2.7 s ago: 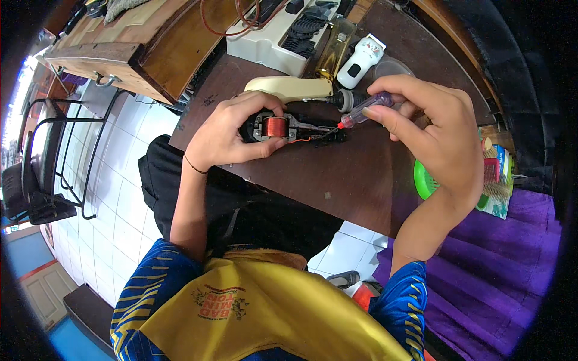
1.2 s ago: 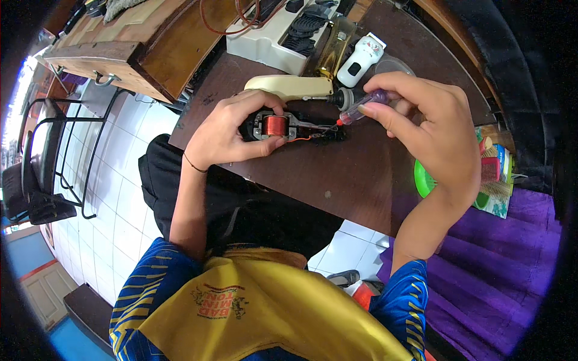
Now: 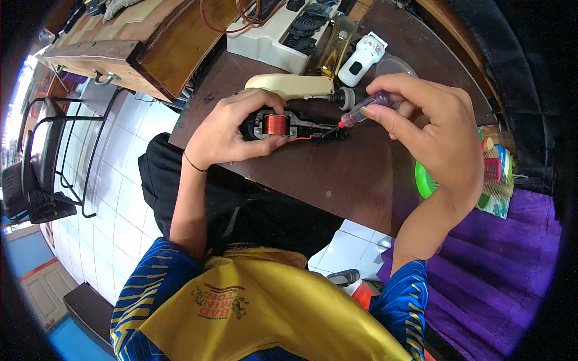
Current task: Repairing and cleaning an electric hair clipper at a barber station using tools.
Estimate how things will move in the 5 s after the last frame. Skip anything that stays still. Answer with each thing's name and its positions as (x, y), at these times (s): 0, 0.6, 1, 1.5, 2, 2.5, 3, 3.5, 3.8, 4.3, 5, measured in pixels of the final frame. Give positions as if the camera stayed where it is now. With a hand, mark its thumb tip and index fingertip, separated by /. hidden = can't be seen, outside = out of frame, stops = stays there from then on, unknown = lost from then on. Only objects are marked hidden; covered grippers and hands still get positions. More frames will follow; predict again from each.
screwdriver with clear purple handle and red collar: (359, 111) (358, 112) (358, 112) (364, 111) (367, 103) (366, 98) (358, 91) (358, 88) (358, 89) (351, 91) (345, 92)
left hand: (279, 140)/(278, 115) (280, 141)/(278, 116) (279, 141)/(278, 116) (281, 142)/(278, 117) (283, 138)/(278, 108) (300, 137)/(296, 120) (290, 117)/(284, 112) (281, 119)/(264, 109) (271, 115)/(255, 108) (272, 115)/(255, 109) (262, 112)/(248, 100)

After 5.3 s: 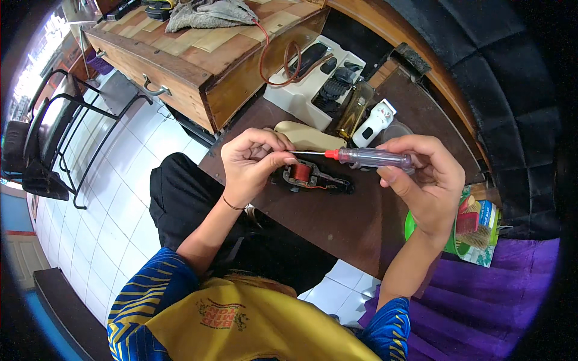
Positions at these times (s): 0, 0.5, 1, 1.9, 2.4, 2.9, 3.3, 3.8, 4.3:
screwdriver with clear purple handle and red collar: (359, 158) (359, 158) (364, 160) (381, 168) (374, 172) (372, 171) (372, 171) (371, 172) (371, 178)
left hand: (288, 158)/(278, 146) (289, 158)/(281, 149) (300, 164)/(295, 148) (319, 191)/(321, 166) (315, 191)/(321, 164) (315, 191)/(322, 165) (317, 191)/(323, 165) (316, 191)/(321, 166) (323, 197)/(328, 164)
right hand: (379, 172)/(389, 142) (382, 172)/(387, 147) (385, 174)/(389, 147) (394, 173)/(398, 151) (385, 177)/(387, 158) (382, 177)/(384, 157) (382, 178)/(383, 157) (377, 178)/(381, 158) (364, 167)/(388, 184)

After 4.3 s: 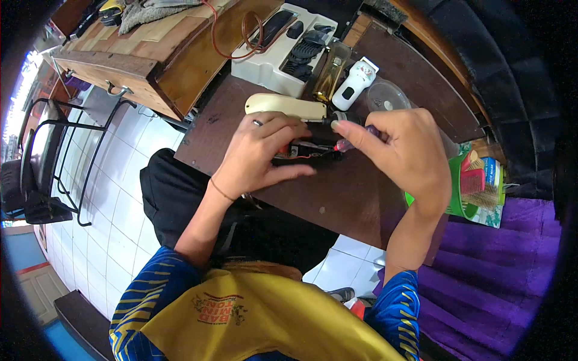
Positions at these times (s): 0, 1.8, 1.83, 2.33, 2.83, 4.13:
left hand: (307, 168)/(306, 132) (312, 141)/(312, 136) (310, 142)/(310, 137) (309, 146)/(315, 140) (305, 146)/(310, 141) (329, 152)/(331, 145)
right hand: (342, 127)/(375, 145) (344, 124)/(361, 113) (344, 121)/(361, 108) (359, 135)/(367, 117) (352, 132)/(361, 126) (369, 141)/(370, 118)

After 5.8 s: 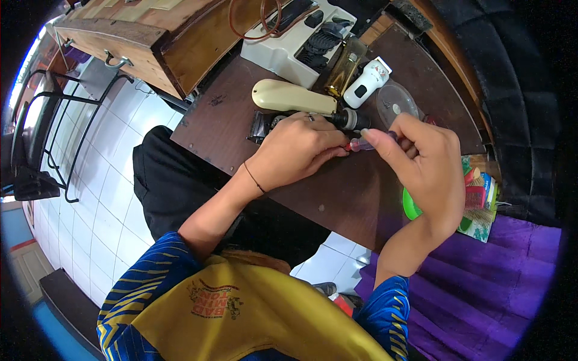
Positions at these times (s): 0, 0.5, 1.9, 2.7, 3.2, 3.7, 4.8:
screwdriver with clear purple handle and red collar: (363, 143) (373, 143) (377, 143) (371, 145) (374, 143) (374, 146) (372, 141)
left hand: (344, 155)/(343, 148) (345, 156)/(345, 148) (347, 156)/(346, 147) (345, 162)/(349, 143) (327, 161)/(330, 135) stops
right hand: (381, 148)/(390, 125) (394, 146)/(398, 123) (396, 141)/(401, 126) (390, 152)/(390, 129) (398, 151)/(399, 129) (390, 151)/(395, 135) (383, 129)/(393, 128)

